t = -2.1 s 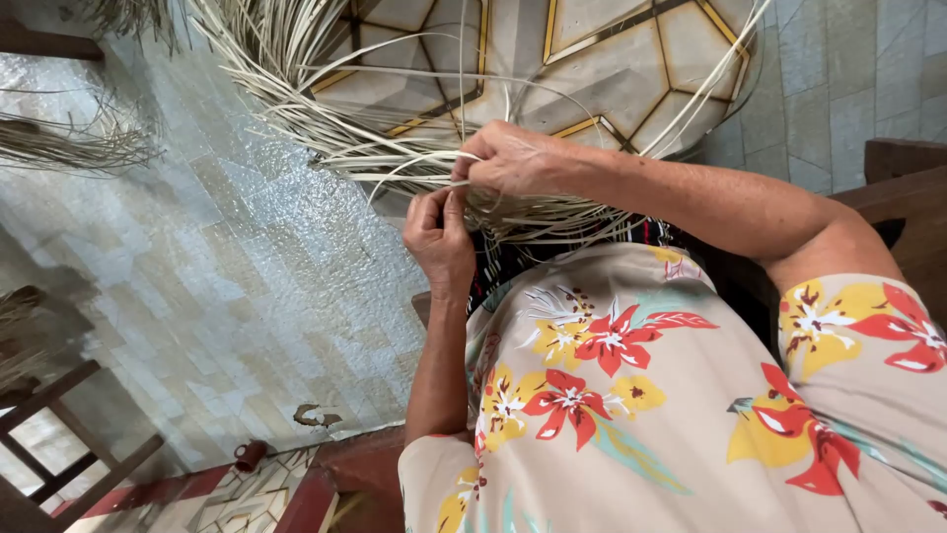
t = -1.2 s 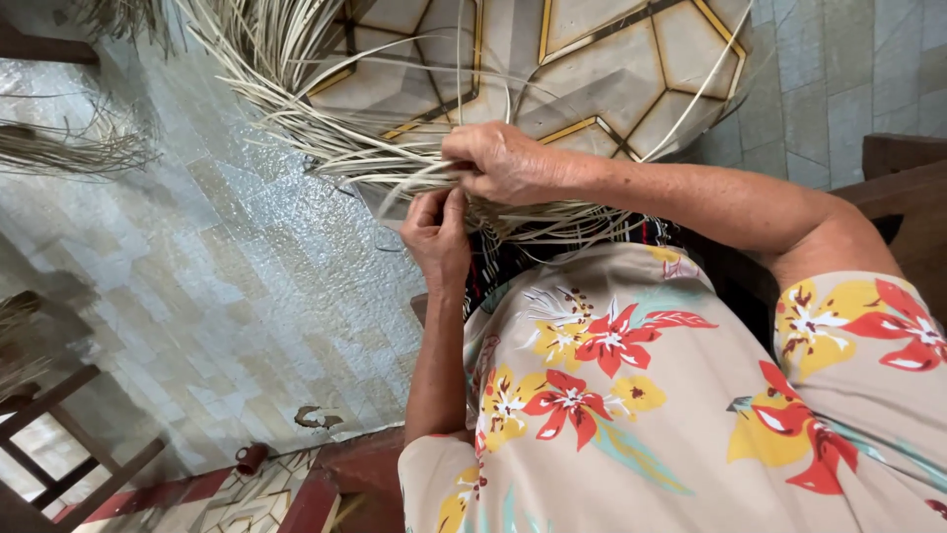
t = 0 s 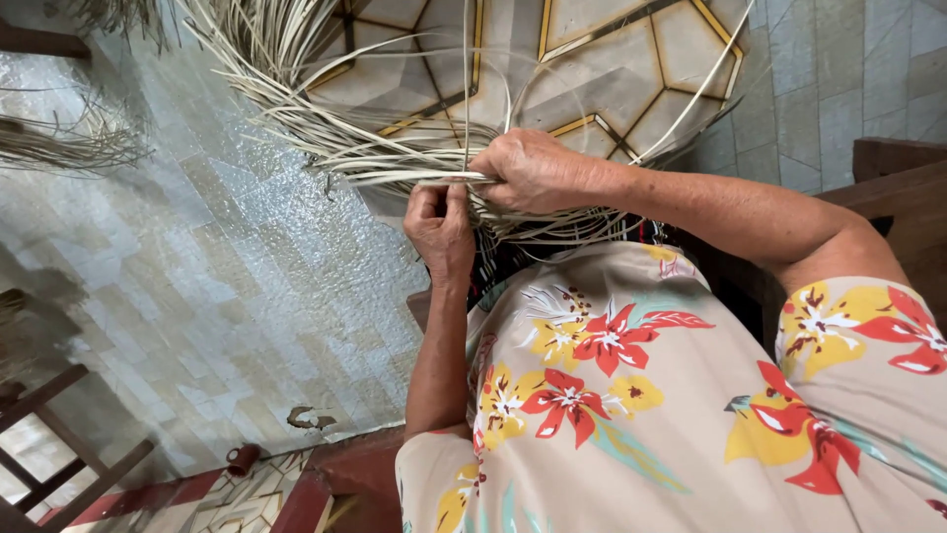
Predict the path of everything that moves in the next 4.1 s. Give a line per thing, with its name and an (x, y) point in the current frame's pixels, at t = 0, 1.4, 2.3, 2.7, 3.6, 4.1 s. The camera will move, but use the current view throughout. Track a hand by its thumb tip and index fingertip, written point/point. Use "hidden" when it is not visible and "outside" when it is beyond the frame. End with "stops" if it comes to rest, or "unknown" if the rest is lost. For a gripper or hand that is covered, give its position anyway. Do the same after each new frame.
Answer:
woven straw piece with long loose strands: (476, 195) (488, 184) (480, 185) (490, 179) (478, 185) (478, 185)
left hand: (453, 179)/(458, 191) (468, 175)/(466, 186) (444, 190)/(444, 195) (453, 170)/(457, 204) (336, 196)/(322, 190) (378, 205)/(369, 194)
right hand: (483, 193)/(488, 195) (557, 115)/(661, 12) (532, 205)/(535, 206) (587, 39)/(597, 57) unknown

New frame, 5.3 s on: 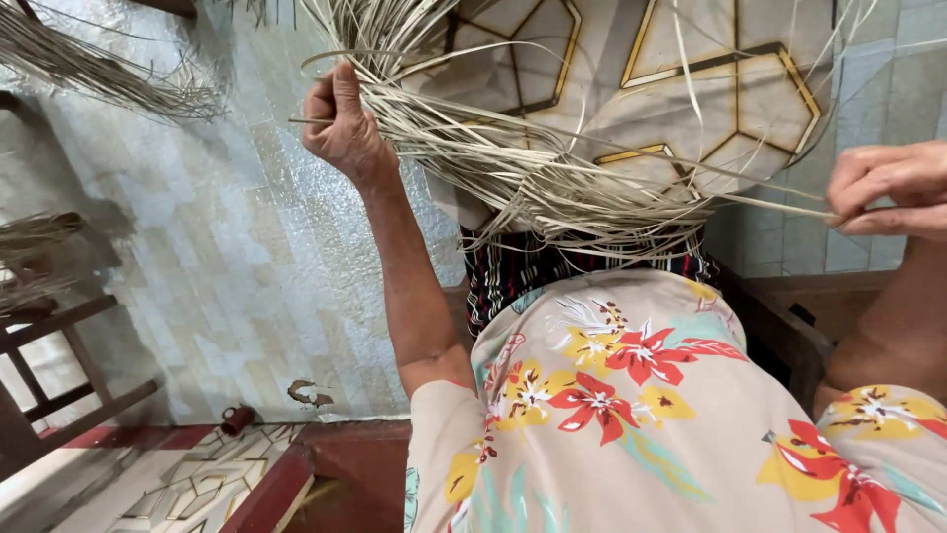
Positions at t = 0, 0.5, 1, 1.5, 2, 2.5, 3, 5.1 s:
woven straw piece with long loose strands: (545, 185) (545, 185) (530, 182) (538, 188) (537, 195) (529, 207) (535, 202) (543, 195)
left hand: (343, 73)/(339, 78) (311, 96)/(241, 107) (519, 168)/(516, 171) (504, 192)/(506, 197) (523, 187)/(521, 187) (514, 184)/(520, 184) (521, 178)/(523, 184) (523, 176)/(517, 190)
right hand: (839, 228)/(830, 225) (851, 183)/(849, 169) (543, 154)/(558, 165) (595, 69)/(597, 72) (555, 181)/(559, 177) (524, 190)/(531, 189) (536, 201)/(537, 199) (570, 231)/(565, 187)

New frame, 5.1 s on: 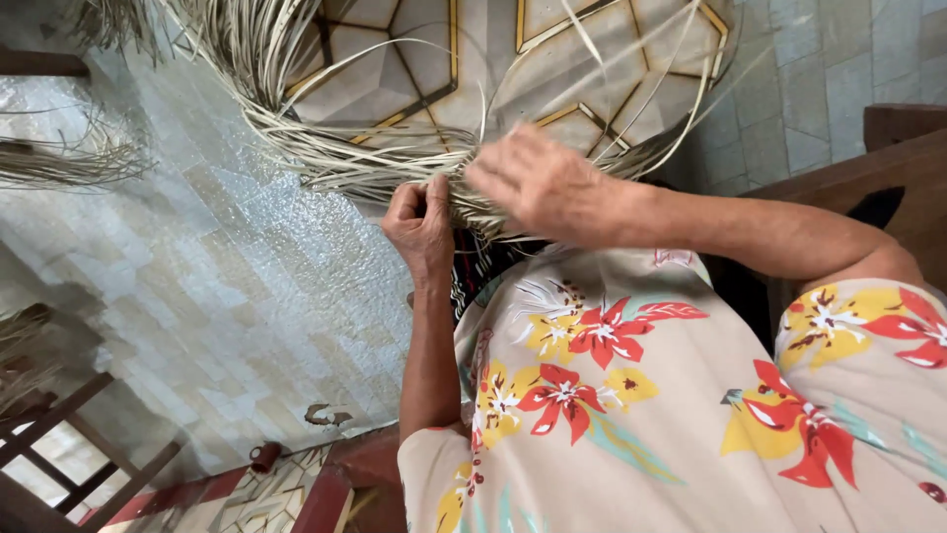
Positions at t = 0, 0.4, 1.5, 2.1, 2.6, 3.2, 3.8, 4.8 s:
woven straw piece with long loose strands: (466, 190) (471, 193) (475, 248) (498, 236) (503, 271) (557, 188) (495, 133) (464, 145)
left hand: (437, 178)/(436, 194) (263, 184)/(280, 202) (399, 220)/(412, 234) (413, 138)/(414, 110) (454, 211)/(508, 107) (174, 46)/outside (409, 203)/(382, 198) (423, 152)/(420, 194)
right hand: (495, 227)/(474, 186) (500, 203)/(502, 179) (524, 233)/(529, 230) (556, 290)/(507, 199) (555, 293)/(532, 291) (618, 162)/(603, 160) (546, 113)/(548, 85) (500, 152)/(487, 146)

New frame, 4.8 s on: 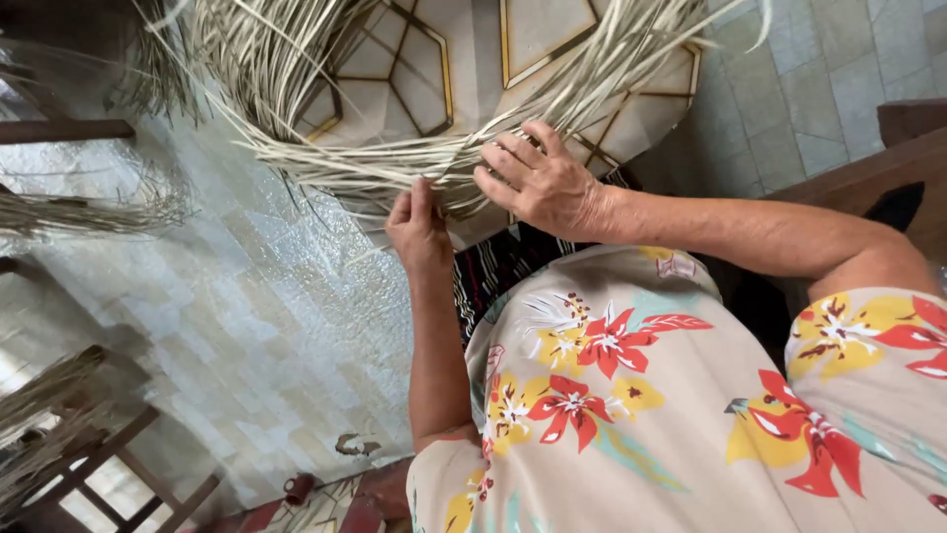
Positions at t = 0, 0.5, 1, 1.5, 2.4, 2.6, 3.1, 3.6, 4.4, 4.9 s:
left hand: (424, 180)/(424, 218) (430, 170)/(421, 207) (430, 169)/(436, 190) (421, 164)/(419, 203) (368, 172)/(385, 197) (378, 199)/(403, 216) (411, 203)/(408, 191) (431, 193)/(435, 209) (404, 177)/(419, 200) (398, 176)/(416, 205)
right hand: (491, 173)/(477, 169) (497, 208)/(478, 186) (461, 165)/(468, 172) (466, 191)/(467, 186) (483, 205)/(484, 202) (480, 204)/(483, 198) (486, 204)/(486, 200) (487, 200)/(480, 194) (497, 218)/(490, 216) (506, 207)/(482, 184)

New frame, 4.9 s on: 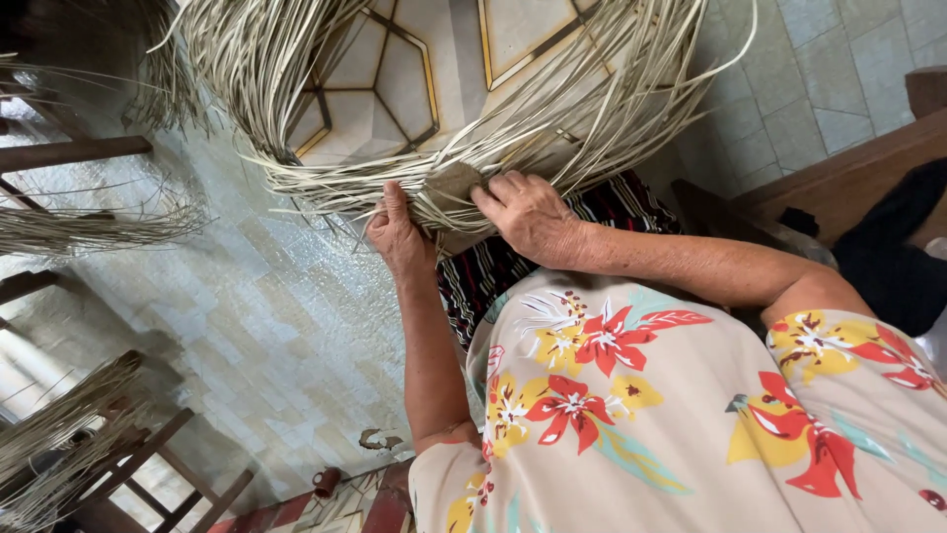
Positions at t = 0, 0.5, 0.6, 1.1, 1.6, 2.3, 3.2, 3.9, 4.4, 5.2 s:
woven straw piece with long loose strands: (450, 190) (449, 187) (449, 175) (480, 221) (462, 174) (444, 177) (441, 181) (451, 178) (451, 182) (453, 185)
left hand: (389, 185)/(409, 212) (369, 224)/(404, 223) (390, 253)/(429, 268) (368, 142)/(349, 96) (366, 129)/(317, 105) (381, 180)/(417, 165) (409, 183)/(405, 184) (432, 187)/(430, 184) (437, 189)/(434, 188) (438, 193)/(440, 192)
right hand: (498, 209)/(472, 189) (487, 224)/(467, 195) (482, 209)/(472, 198) (517, 230)/(492, 238) (495, 186)/(492, 201) (606, 148)/(586, 118) (462, 217)/(451, 215) (484, 198)/(484, 209) (484, 215)/(475, 208) (461, 218)/(463, 214)

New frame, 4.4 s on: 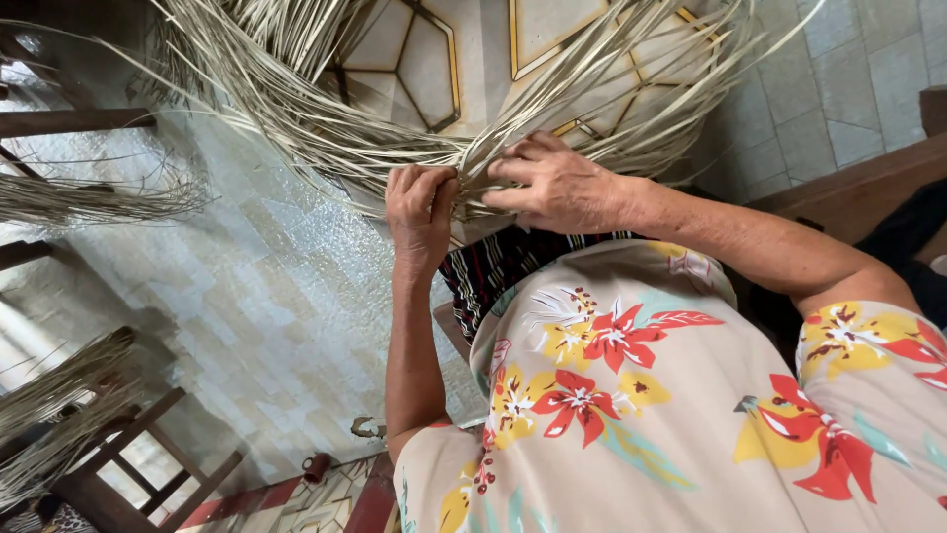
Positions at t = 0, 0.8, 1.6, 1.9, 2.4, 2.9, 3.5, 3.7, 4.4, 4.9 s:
left hand: (456, 177)/(454, 175) (458, 181)/(459, 180) (455, 184)/(456, 181) (442, 192)/(439, 191) (465, 189)/(450, 186) (462, 191)/(449, 189) (442, 188)/(446, 184) (426, 189)/(426, 179) (450, 220)/(442, 215) (438, 204)/(439, 205)
right hand: (502, 206)/(493, 199) (478, 208)/(481, 204) (480, 207)/(479, 208) (484, 212)/(480, 203) (513, 225)/(510, 223) (512, 223)/(511, 224) (511, 222)/(512, 224) (515, 218)/(512, 219) (515, 211)/(509, 212) (486, 214)/(482, 216)

